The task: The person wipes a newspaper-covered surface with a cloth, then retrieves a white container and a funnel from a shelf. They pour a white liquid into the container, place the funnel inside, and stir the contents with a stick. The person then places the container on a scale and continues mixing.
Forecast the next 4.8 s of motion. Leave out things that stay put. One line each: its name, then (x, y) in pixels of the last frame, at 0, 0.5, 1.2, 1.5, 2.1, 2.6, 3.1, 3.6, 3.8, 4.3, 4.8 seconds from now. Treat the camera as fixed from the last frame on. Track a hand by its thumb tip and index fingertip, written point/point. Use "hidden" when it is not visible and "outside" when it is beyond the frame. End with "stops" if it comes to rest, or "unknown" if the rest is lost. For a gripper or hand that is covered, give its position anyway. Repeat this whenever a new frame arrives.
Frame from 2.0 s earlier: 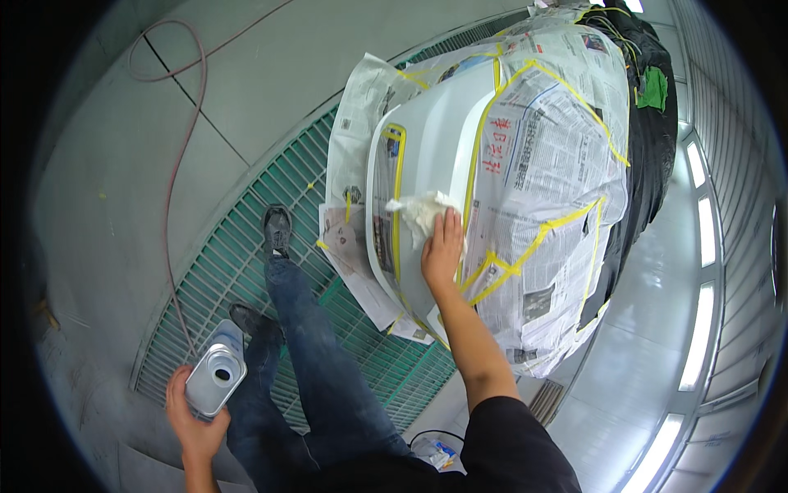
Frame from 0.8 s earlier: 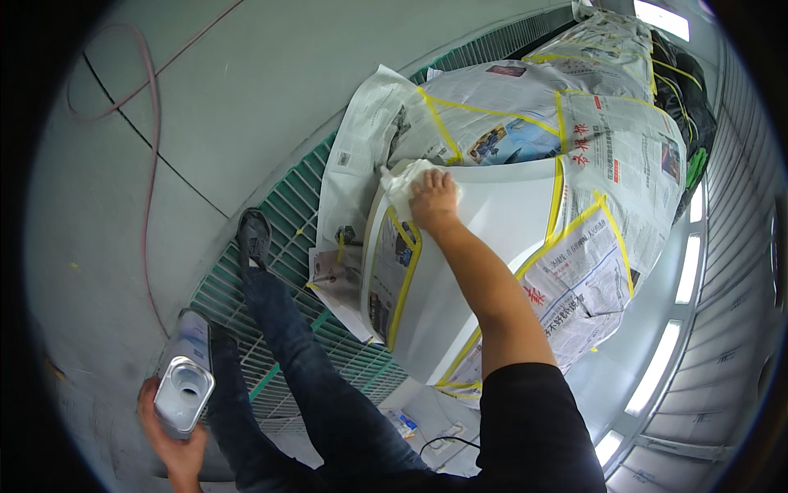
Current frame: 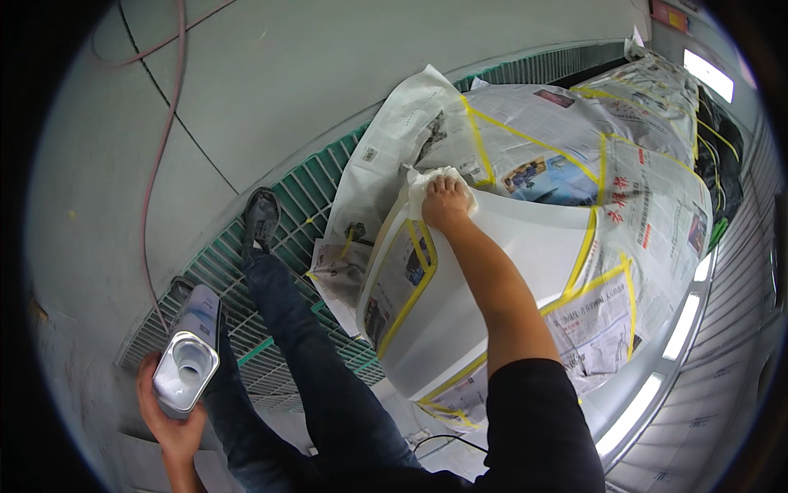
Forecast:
open rectangular metal solvent can: (188, 357) (193, 356) (194, 348) (195, 346) (176, 378) (204, 414) (250, 437) (286, 439) (305, 442) (334, 441) (361, 437)
white wiping cloth: (433, 190) (410, 190) (414, 186) (403, 202) (372, 273) (366, 300) hidden hidden hidden hidden hidden
left hand: (187, 399)/(151, 359) (192, 398)/(157, 358) (193, 393)/(160, 350) (193, 389)/(161, 347) (182, 415)/(146, 386) (213, 439)/(185, 425) (259, 456)/(237, 450) (292, 453)/(277, 449) (312, 455)/(295, 452) (338, 451)/(327, 450) (367, 444)/(355, 444)
right hand: (431, 198)/(435, 183) (424, 197)/(414, 193) (430, 193)/(421, 188) (415, 208)/(403, 198) (371, 283)/(379, 266) (367, 309)/(368, 295) (377, 317)/(375, 306) (391, 336)/(389, 327) (395, 340)/(394, 333) (404, 337)/(404, 329) (417, 345)/(417, 339)

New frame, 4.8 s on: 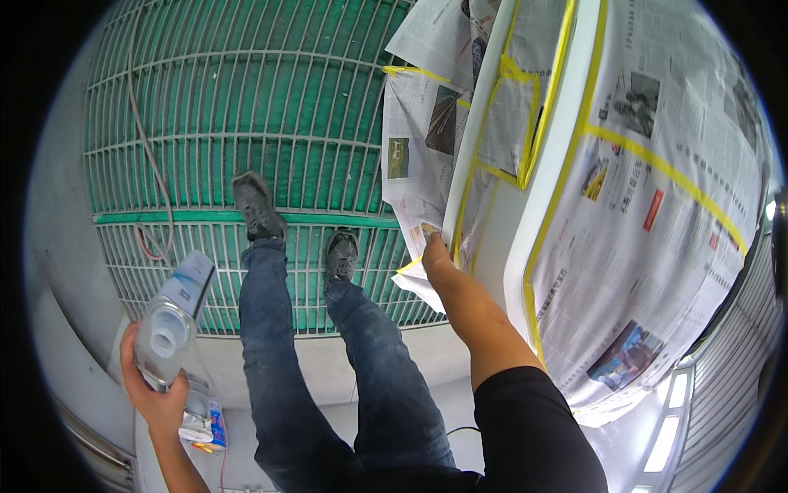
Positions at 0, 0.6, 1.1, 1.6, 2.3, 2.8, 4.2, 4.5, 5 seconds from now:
open rectangular metal solvent can: (171, 325) (228, 399) outside outside outside outside outside (550, 482) (579, 449)
white wiping cloth: hidden hidden outside outside outside outside (544, 480) (560, 473) (579, 446)
left hand: (170, 376)/(133, 328) (230, 428)/(204, 403) outside outside outside outside outside (551, 480)/(557, 479) (581, 448)/(585, 446)
right hand: (432, 262)/(437, 252) (426, 302)/(427, 294) outside outside outside outside (545, 484)/(550, 476) (562, 472)/(565, 464) (577, 450)/(577, 438)

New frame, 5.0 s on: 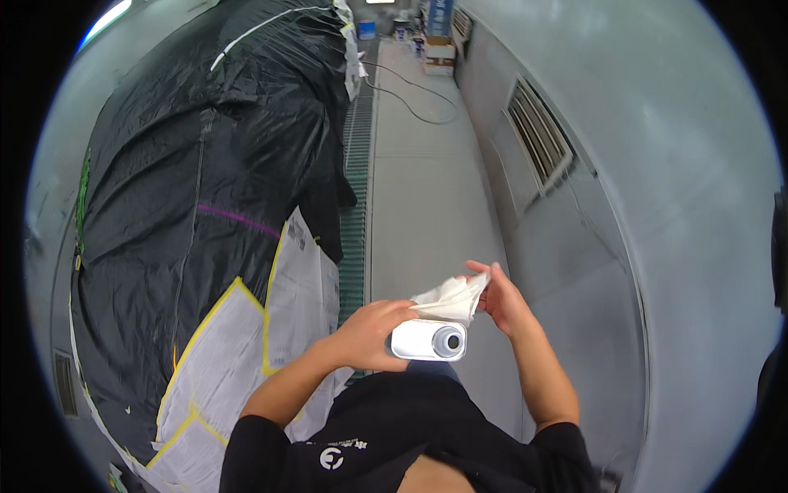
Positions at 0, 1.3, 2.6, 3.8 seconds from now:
open rectangular metal solvent can: (428, 340) (400, 35) outside outside
white wiping cloth: (451, 297) (439, 52) (424, 24) outside
left hand: (403, 359)/(417, 317) (395, 37)/(395, 33) outside outside
right hand: (490, 266)/(465, 266) (448, 51)/(446, 54) (429, 25)/(428, 28) outside

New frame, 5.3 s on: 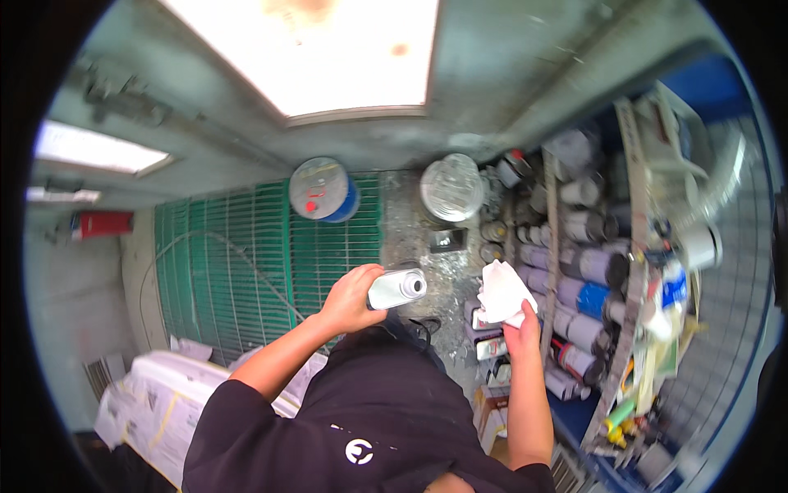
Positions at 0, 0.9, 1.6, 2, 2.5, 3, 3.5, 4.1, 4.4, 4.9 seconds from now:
open rectangular metal solvent can: (396, 288) (363, 262) (500, 280) (505, 300) (511, 331) (525, 377) (510, 400) (472, 461) (451, 476) (457, 448)
white wiping cloth: (504, 293) (654, 321) stops
left hand: (382, 309)/(382, 272) (348, 280)/(349, 245) (476, 289)/(498, 252) (484, 307)/(507, 272) (492, 337)/(524, 308) (512, 377)/(546, 362) (507, 392)/(531, 394) (469, 456)/(490, 460) (445, 470)/(469, 475) (437, 449)/(470, 439)
right hand: (522, 300)/(513, 291) (463, 259)/(459, 262) (605, 425)/(605, 423) (550, 384)/(550, 379) (455, 382)/(459, 377) (445, 406)/(449, 402) (398, 401)/(397, 398) (382, 426)/(382, 422) (373, 435)/(374, 431) (399, 439)/(400, 435)

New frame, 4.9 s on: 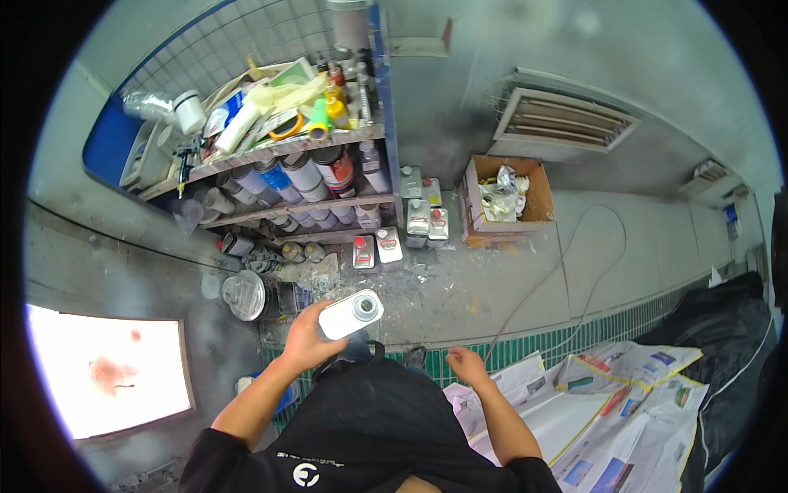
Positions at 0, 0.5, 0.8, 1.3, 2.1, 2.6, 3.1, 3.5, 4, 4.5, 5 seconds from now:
open rectangular metal solvent can: (350, 316) (292, 278) (264, 269) (250, 269) (270, 264) (265, 269) (259, 272) (241, 301) (246, 311) (250, 304) (252, 307)
steel ruler: (256, 130) (256, 130) (256, 130) (256, 130) (256, 130) (224, 94) hidden hidden hidden hidden (238, 100)
folded newspaper: (279, 121) (279, 121) (279, 121) (279, 129) (295, 128) (280, 100) (297, 105) hidden hidden hidden hidden
pale yellow tack cloth: (289, 95) (289, 95) (289, 95) (289, 95) (288, 94) (267, 88) (327, 78) hidden hidden hidden hidden
left hand: (343, 340)/(333, 302) (287, 299)/(277, 271) (262, 290)/(250, 264) (251, 286)/(239, 265) (269, 282)/(256, 263) (264, 288)/(250, 269) (256, 292)/(245, 271) (239, 318)/(229, 295) (242, 327)/(233, 303) (244, 321)/(239, 294) (246, 324)/(240, 296)
right hand: (447, 356)/(449, 352) (361, 245)/(366, 219) (282, 163)/(282, 141) (277, 132)/(274, 116) (304, 120)/(295, 111) (276, 87)/(275, 72) (318, 199)/(326, 196) (366, 166)/(371, 171) (363, 161)/(361, 166) (352, 167)/(359, 173) (367, 168)/(400, 162)

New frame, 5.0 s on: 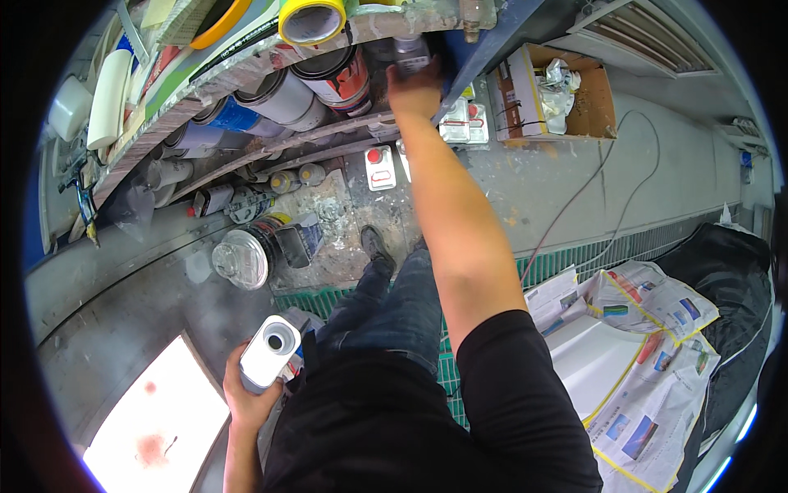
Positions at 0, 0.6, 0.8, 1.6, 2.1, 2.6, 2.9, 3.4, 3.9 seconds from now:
open rectangular metal solvent can: (270, 352) (270, 349) (260, 341) (380, 282) (634, 248) (698, 211) (733, 209) (752, 201) (759, 186)
left hand: (273, 381)/(247, 344) (273, 377)/(248, 341) (265, 370)/(238, 333) (366, 318)/(358, 261) (624, 264)/(641, 224) (697, 216)/(701, 196) (732, 209)/(735, 197) (753, 201)/(753, 190) (759, 185)/(759, 179)
right hand: (391, 68)/(448, 58) (397, 78)/(444, 70) (410, 75)/(455, 63) (461, 309)/(476, 295) (523, 314)/(504, 309) (597, 291)/(589, 298) (607, 282)/(603, 284) (690, 256)/(688, 255) (702, 242)/(701, 243)

